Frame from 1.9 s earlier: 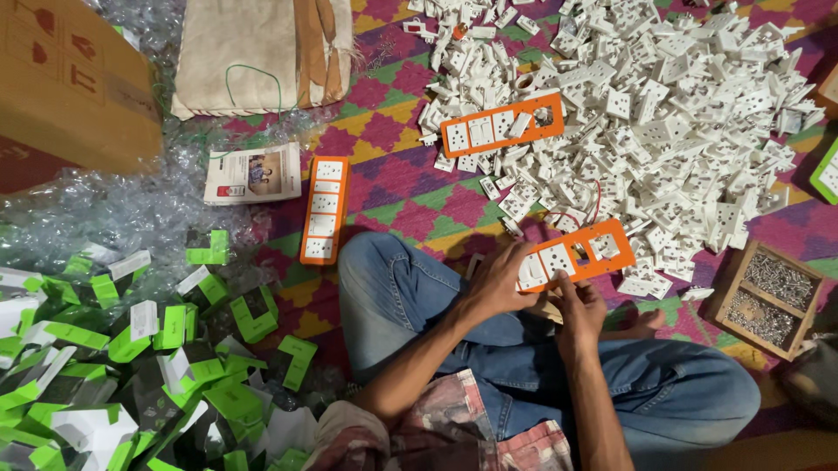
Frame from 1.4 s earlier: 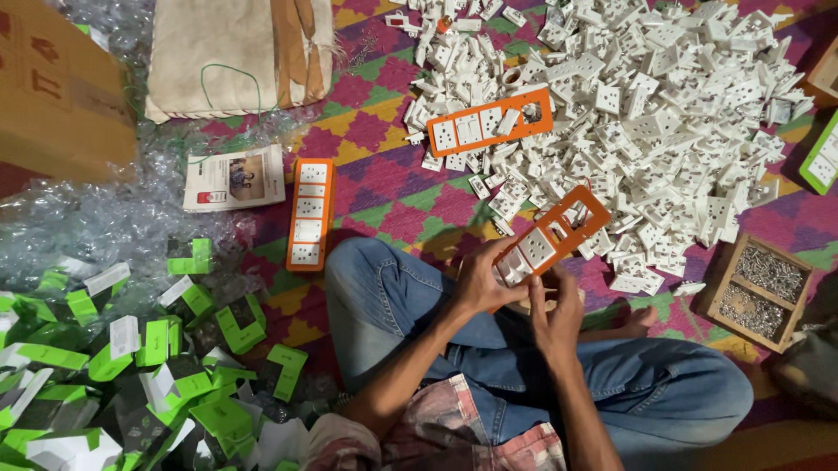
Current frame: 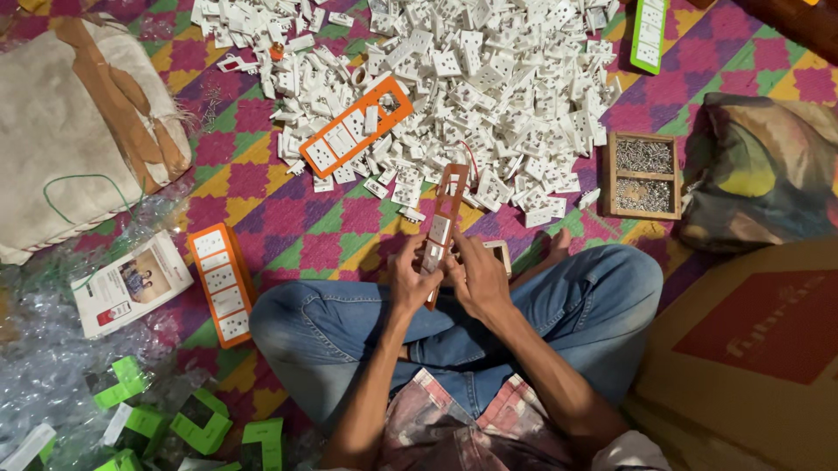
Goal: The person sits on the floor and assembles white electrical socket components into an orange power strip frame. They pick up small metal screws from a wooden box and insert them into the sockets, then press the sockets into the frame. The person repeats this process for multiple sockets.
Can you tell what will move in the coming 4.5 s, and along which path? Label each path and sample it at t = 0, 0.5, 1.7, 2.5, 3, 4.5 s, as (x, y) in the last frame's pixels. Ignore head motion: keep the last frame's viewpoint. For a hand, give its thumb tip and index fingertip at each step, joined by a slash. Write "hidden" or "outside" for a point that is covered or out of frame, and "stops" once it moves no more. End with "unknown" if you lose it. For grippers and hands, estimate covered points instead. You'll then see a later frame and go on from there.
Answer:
right hand: (449, 260)/(454, 229) (451, 255)/(454, 231) (464, 242)/(468, 243) (465, 242)/(468, 242) (465, 242)/(469, 242) (461, 249)/(461, 246)

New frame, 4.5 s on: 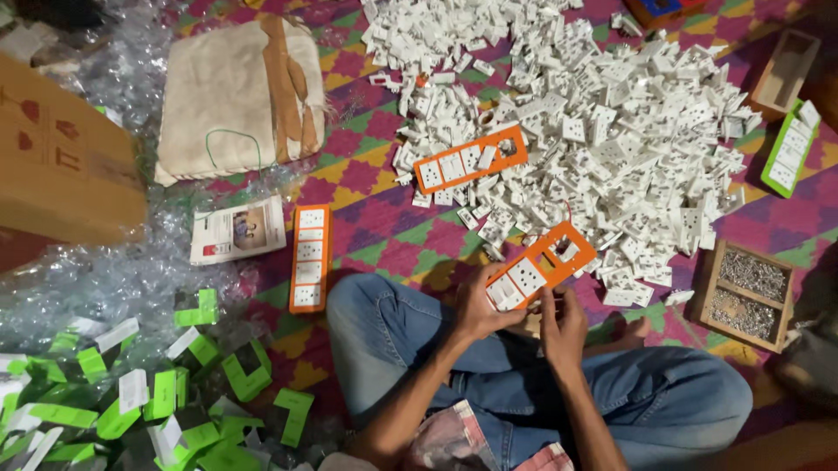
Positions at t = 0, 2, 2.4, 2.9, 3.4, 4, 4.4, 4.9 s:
orange power strip frame: (536, 270) (534, 286) (535, 290) (539, 286) (529, 286) stops

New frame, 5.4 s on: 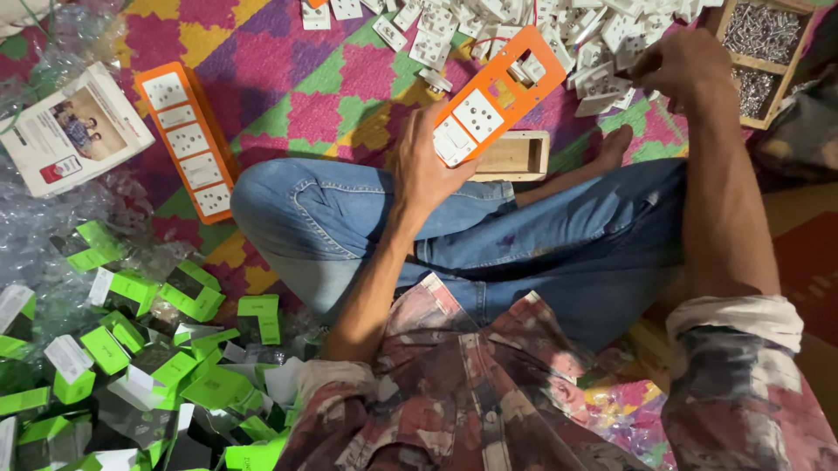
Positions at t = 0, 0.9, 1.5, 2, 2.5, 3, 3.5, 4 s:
small white switch module: hidden hidden hidden hidden hidden (583, 50) (497, 103) (505, 98)
right hand: (630, 82)/(632, 71) (589, 76)/(591, 76) (682, 89)/(691, 64) (665, 106)/(687, 91) (686, 33)/(700, 17) (585, 55)/(580, 54) (504, 114)/(512, 104) (512, 108)/(516, 103)

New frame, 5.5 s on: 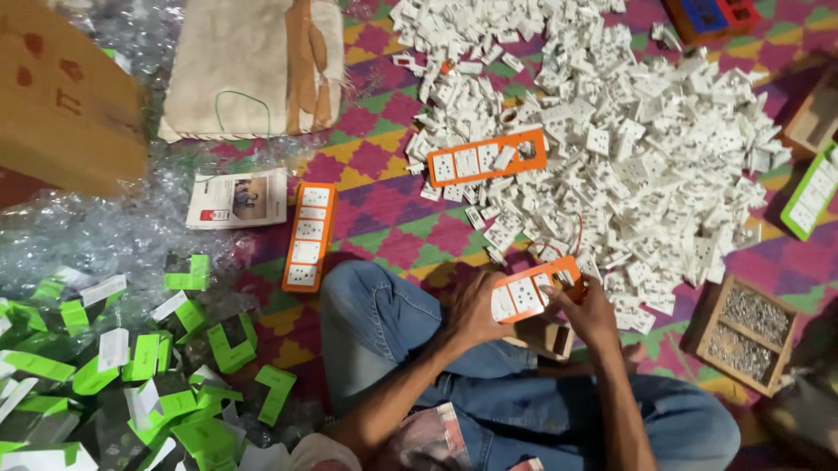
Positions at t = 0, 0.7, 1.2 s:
small white switch module: (543, 285) (549, 302) (543, 293)
left hand: (511, 321)/(504, 277) (516, 334)/(509, 289) (517, 328)/(531, 284)
right hand: (548, 290)/(584, 275) (553, 307)/(582, 297) (549, 299)/(579, 284)

